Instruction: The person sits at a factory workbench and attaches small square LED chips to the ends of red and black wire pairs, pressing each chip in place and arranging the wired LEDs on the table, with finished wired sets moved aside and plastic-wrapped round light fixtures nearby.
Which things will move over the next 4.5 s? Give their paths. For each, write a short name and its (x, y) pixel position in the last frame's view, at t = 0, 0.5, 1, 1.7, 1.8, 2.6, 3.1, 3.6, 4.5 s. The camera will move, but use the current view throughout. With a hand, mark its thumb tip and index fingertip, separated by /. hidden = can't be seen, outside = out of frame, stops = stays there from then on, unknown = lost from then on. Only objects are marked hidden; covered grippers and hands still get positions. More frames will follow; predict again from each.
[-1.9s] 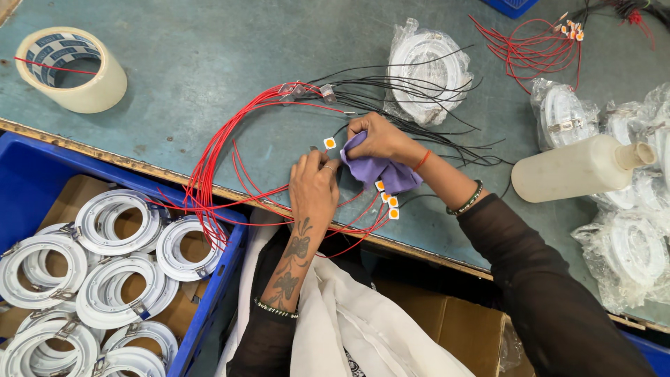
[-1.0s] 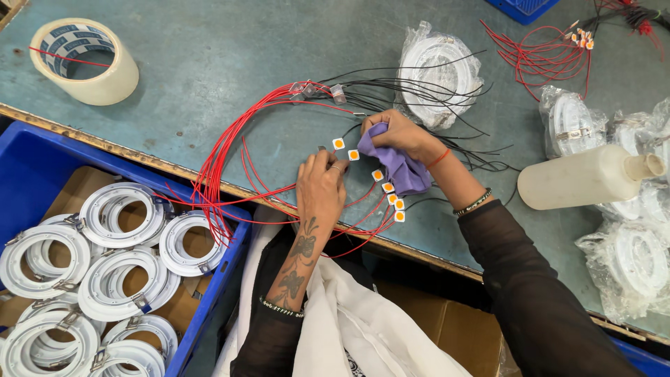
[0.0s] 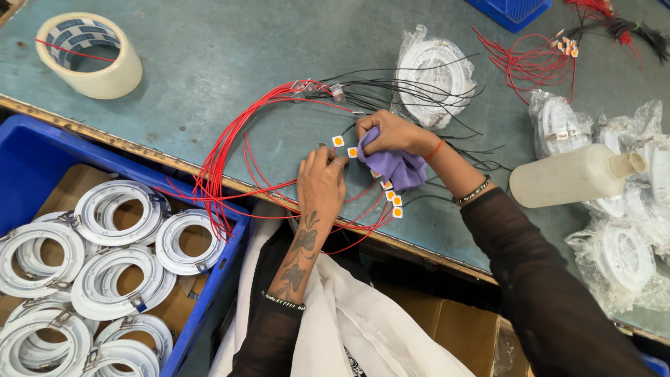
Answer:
right hand: (368, 154)/(368, 147) (377, 135)/(364, 134) (361, 146)/(359, 142) (363, 148)/(366, 145) (362, 148)/(367, 145) (370, 155)/(370, 146) (363, 146)/(366, 143) (369, 143)/(366, 140) (362, 156)/(367, 149)

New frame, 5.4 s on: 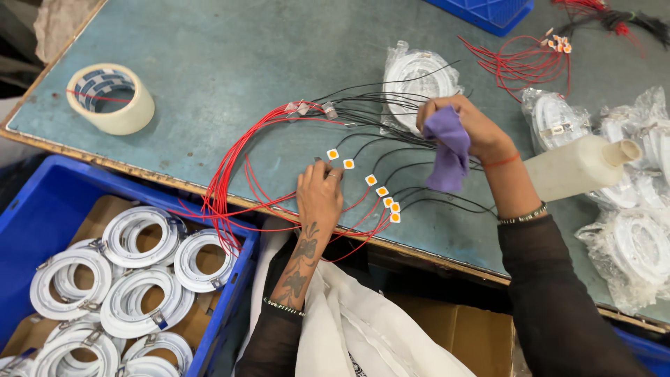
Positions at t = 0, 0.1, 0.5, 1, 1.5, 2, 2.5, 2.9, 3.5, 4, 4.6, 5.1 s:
purple cloth: (448, 149) (458, 163) (456, 195) (382, 167) (359, 170) (361, 168) (370, 164) (373, 162) (365, 160) (366, 159) (412, 141) (446, 272)
left hand: (337, 180)/(341, 169) (337, 180)/(340, 171) (346, 186)/(350, 179) (326, 173)/(322, 166) (325, 172)/(324, 166) (325, 172)/(324, 167) (326, 171)/(325, 166) (326, 172)/(325, 167) (326, 172)/(325, 167) (326, 171)/(325, 166) (324, 172)/(323, 168) (324, 174)/(319, 168)
right hand: (438, 123)/(436, 132) (438, 143)/(440, 147) (438, 177)/(434, 175) (359, 150)/(354, 142) (335, 159)/(337, 151) (338, 159)/(338, 153) (346, 157)/(339, 150) (346, 149)/(339, 143) (338, 150)/(336, 144) (341, 154)/(338, 147) (399, 123)/(383, 116) (432, 260)/(414, 236)

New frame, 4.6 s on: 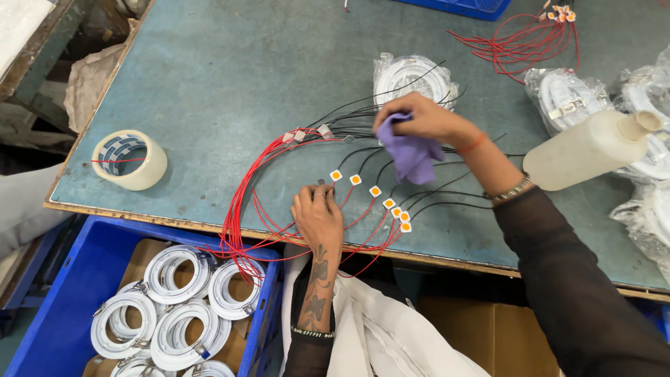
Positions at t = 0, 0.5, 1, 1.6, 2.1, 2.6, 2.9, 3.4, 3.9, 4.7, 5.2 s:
purple cloth: (409, 150) (467, 275) (415, 292) (424, 284) (441, 277) (444, 277) (443, 278) (437, 278) (434, 265) (429, 249) (427, 250)
bundle of red and black wires with LED chips: (381, 197) (377, 201) (379, 207) (381, 209) (372, 212) (376, 213) (388, 208) (284, 152) (216, 106) (169, 75) (169, 76)
left hand: (330, 192)/(329, 188) (330, 194)/(325, 189) (353, 215)/(343, 210) (371, 260)/(343, 236) (346, 260)/(345, 250) (348, 258)/(343, 250) (354, 235)/(366, 245) (112, 158)/(166, 180) outside (148, 103)/(156, 104) (162, 113)/(149, 98)
right hand: (394, 134)/(377, 130) (450, 265)/(428, 243) (406, 280)/(395, 239) (417, 267)/(398, 244) (433, 257)/(414, 238) (435, 257)/(416, 239) (435, 257)/(417, 240) (428, 252)/(412, 239) (429, 251)/(415, 235) (423, 243)/(414, 231) (425, 243)/(415, 228)

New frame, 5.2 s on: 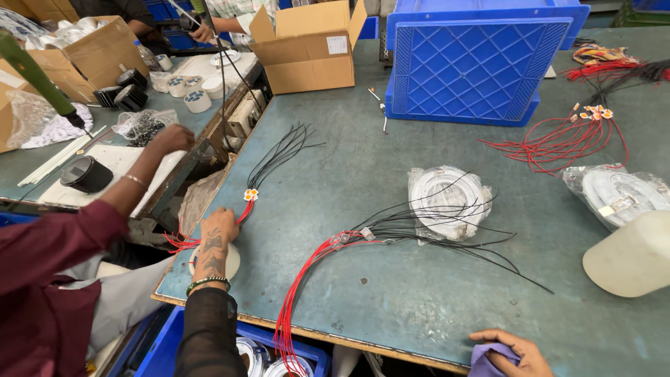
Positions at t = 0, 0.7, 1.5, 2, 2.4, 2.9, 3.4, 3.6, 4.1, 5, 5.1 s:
purple cloth: (490, 361) outside outside outside outside outside outside (419, 367) (477, 368) outside outside
bundle of red and black wires with LED chips: (349, 237) (349, 238) (513, 92) (480, 231) (427, 263) stops
left hand: (242, 223)/(234, 212) (327, 259)/(315, 254) (495, 77)/(495, 97) (445, 233)/(452, 231) (370, 279)/(393, 264) outside/(452, 358) (395, 339)/(403, 342) (397, 353)/(405, 352) outside/(443, 369) (363, 297)/(364, 293) (364, 298)/(364, 294)
right hand: (486, 352)/(472, 333) (484, 355)/(470, 340) (483, 360)/(467, 343) (488, 365)/(470, 347) (487, 365)/(469, 347) (466, 359)/(465, 348) (457, 362)/(446, 353) outside/(444, 364) (497, 366)/(495, 365) outside/(669, 201) outside/(668, 205)

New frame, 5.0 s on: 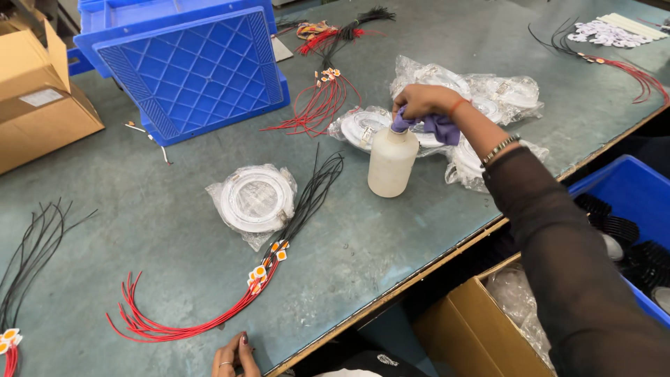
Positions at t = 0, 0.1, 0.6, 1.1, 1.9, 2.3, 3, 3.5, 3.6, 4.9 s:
purple cloth: (427, 125) (428, 123) (466, 166) (488, 198) (438, 126) (440, 169) (388, 257) (356, 289) stops
translucent plastic bottle: (393, 159) (393, 160) (416, 165) (436, 172) (399, 155) stops
left hand: (243, 334)/(242, 330) (244, 334)/(243, 330) (244, 327)/(242, 323) (244, 323)/(245, 317) (256, 297)/(252, 293) (250, 281)/(250, 276) (317, 314)/(314, 311) stops
right hand: (398, 121)/(391, 120) (400, 121)/(392, 123) (457, 147)/(441, 142) (487, 180)/(477, 164) (409, 114)/(400, 114) (428, 155)/(417, 152) (367, 247)/(367, 247) (334, 287)/(326, 291) (335, 287)/(329, 290) (332, 287)/(334, 285)

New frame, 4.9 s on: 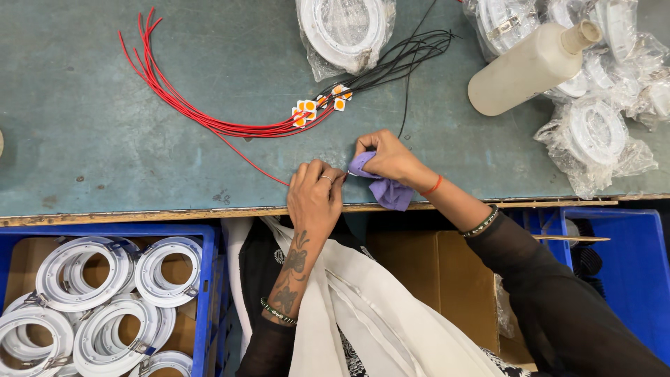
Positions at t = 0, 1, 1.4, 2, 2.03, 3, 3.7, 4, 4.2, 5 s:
purple cloth: (383, 183) (396, 172) (391, 178) (390, 180) (390, 179) (384, 180) (385, 181) (387, 181) (391, 179) (393, 169)
single LED chip with red and black leads: (350, 174) (375, 173) (374, 165) (375, 158) (376, 158) (382, 162) (372, 159) (376, 159) (381, 161) (417, 133)
left hand: (341, 178)/(340, 174) (340, 176)/(339, 174) (335, 182)/(345, 171) (335, 183)/(347, 171) (335, 183)/(347, 171) (337, 180)/(345, 172) (338, 180)/(344, 172) (340, 179)/(344, 173) (339, 179)/(344, 173) (313, 128)/(310, 120)
right hand: (359, 166)/(362, 166) (372, 158)/(368, 158) (371, 163)/(365, 163) (367, 167)/(368, 166) (366, 167)/(368, 165) (360, 165)/(366, 165) (359, 170)/(366, 168) (359, 172)/(368, 169) (364, 173)/(372, 168) (380, 149)/(388, 149)

